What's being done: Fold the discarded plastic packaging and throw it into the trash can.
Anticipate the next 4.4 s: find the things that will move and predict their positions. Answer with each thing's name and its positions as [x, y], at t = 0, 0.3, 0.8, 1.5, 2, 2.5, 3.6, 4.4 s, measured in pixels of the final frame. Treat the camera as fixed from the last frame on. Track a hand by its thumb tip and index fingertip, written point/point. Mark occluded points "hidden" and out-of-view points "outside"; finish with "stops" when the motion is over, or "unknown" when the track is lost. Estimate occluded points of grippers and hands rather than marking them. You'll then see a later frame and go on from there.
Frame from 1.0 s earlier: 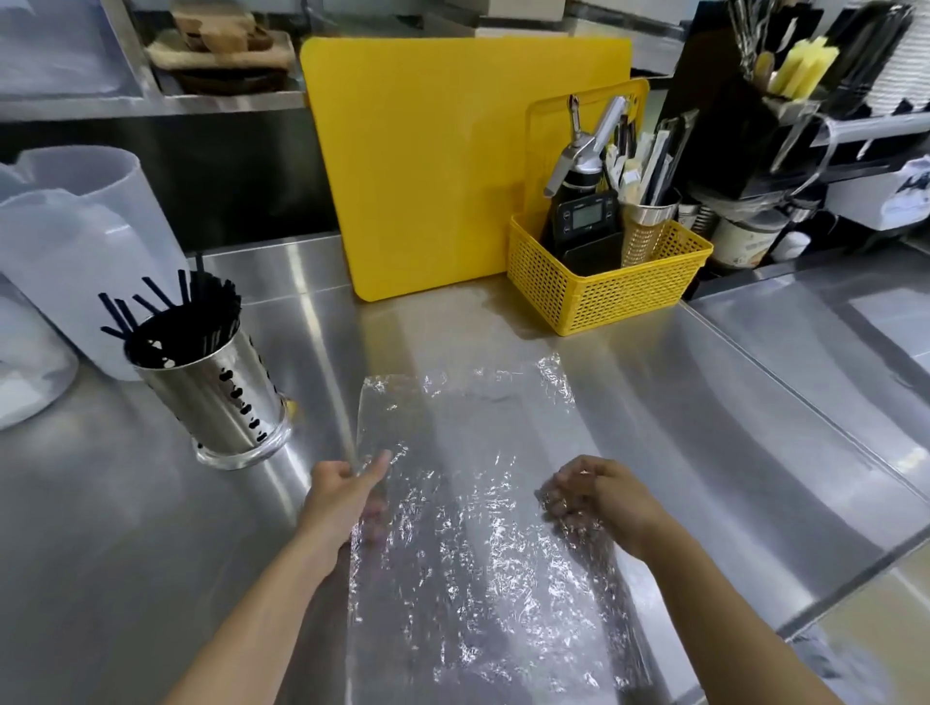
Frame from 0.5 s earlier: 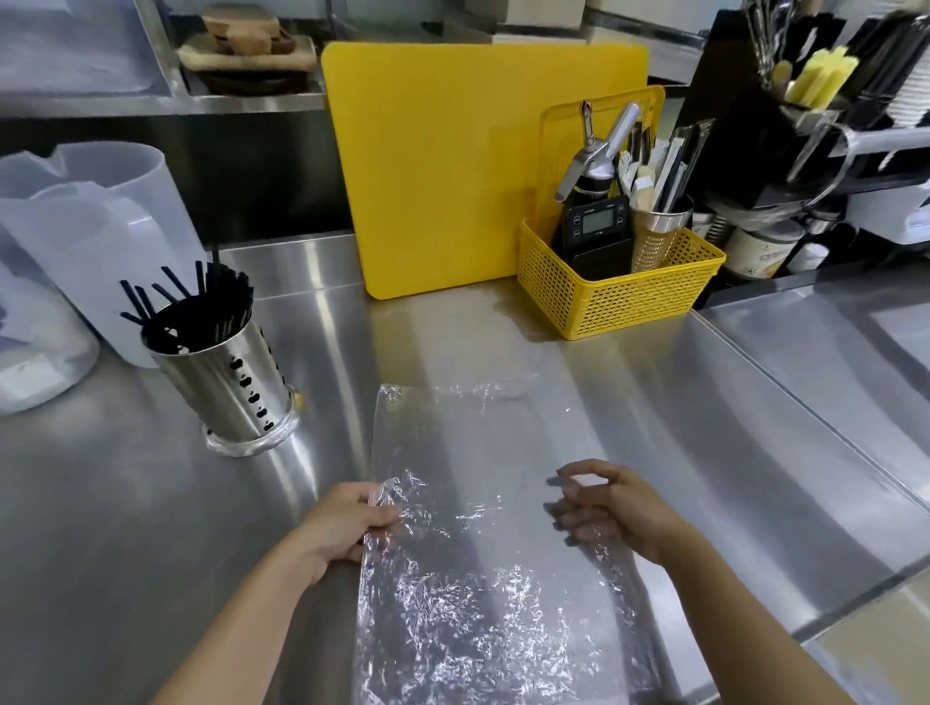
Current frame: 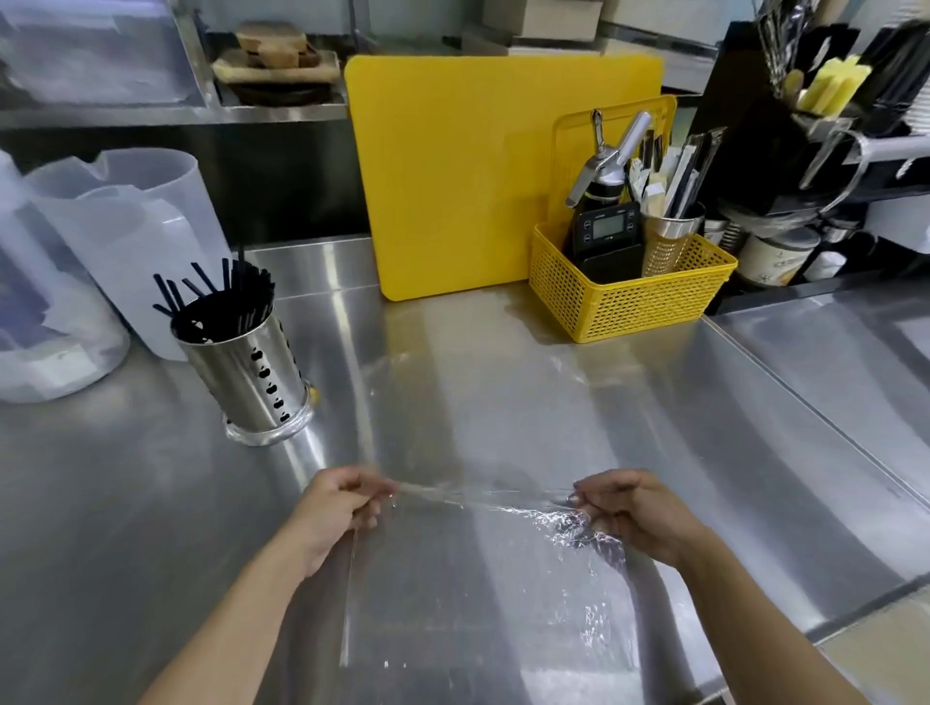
clear plastic packaging bag: [488, 574] [497, 561] [490, 555] [483, 471] [468, 486] [484, 523] [485, 477] [405, 563]
left hand: [374, 493]/[395, 492] [373, 472]/[393, 466] [441, 489]/[440, 458] [439, 464]/[434, 467] [417, 467]/[412, 476] [406, 463]/[426, 460] [475, 469]/[465, 466] [340, 527]/[355, 535]
right hand: [589, 502]/[577, 497] [608, 515]/[601, 505] [538, 508]/[518, 464] [514, 462]/[526, 450] [535, 474]/[529, 471] [561, 481]/[551, 480] [513, 473]/[521, 464] [484, 556]/[468, 553]

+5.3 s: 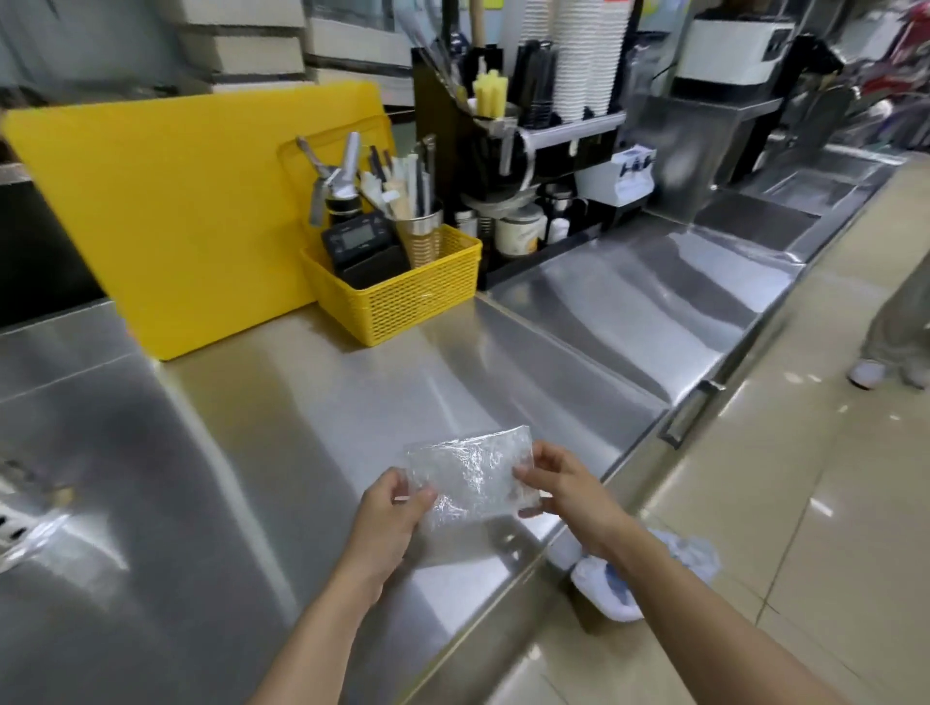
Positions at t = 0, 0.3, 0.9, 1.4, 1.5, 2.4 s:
clear plastic packaging bag: [471, 477] [632, 462] [725, 463] [704, 493] [699, 505] [615, 582]
left hand: [436, 486]/[425, 500] [603, 467]/[586, 481] [705, 462]/[704, 459] [694, 497]/[664, 497] [678, 514]/[664, 506] [610, 589]/[601, 589]
right hand: [511, 472]/[515, 469] [673, 458]/[682, 459] [763, 465]/[770, 462] [738, 488]/[744, 485] [726, 500]/[737, 496] [637, 580]/[632, 572]

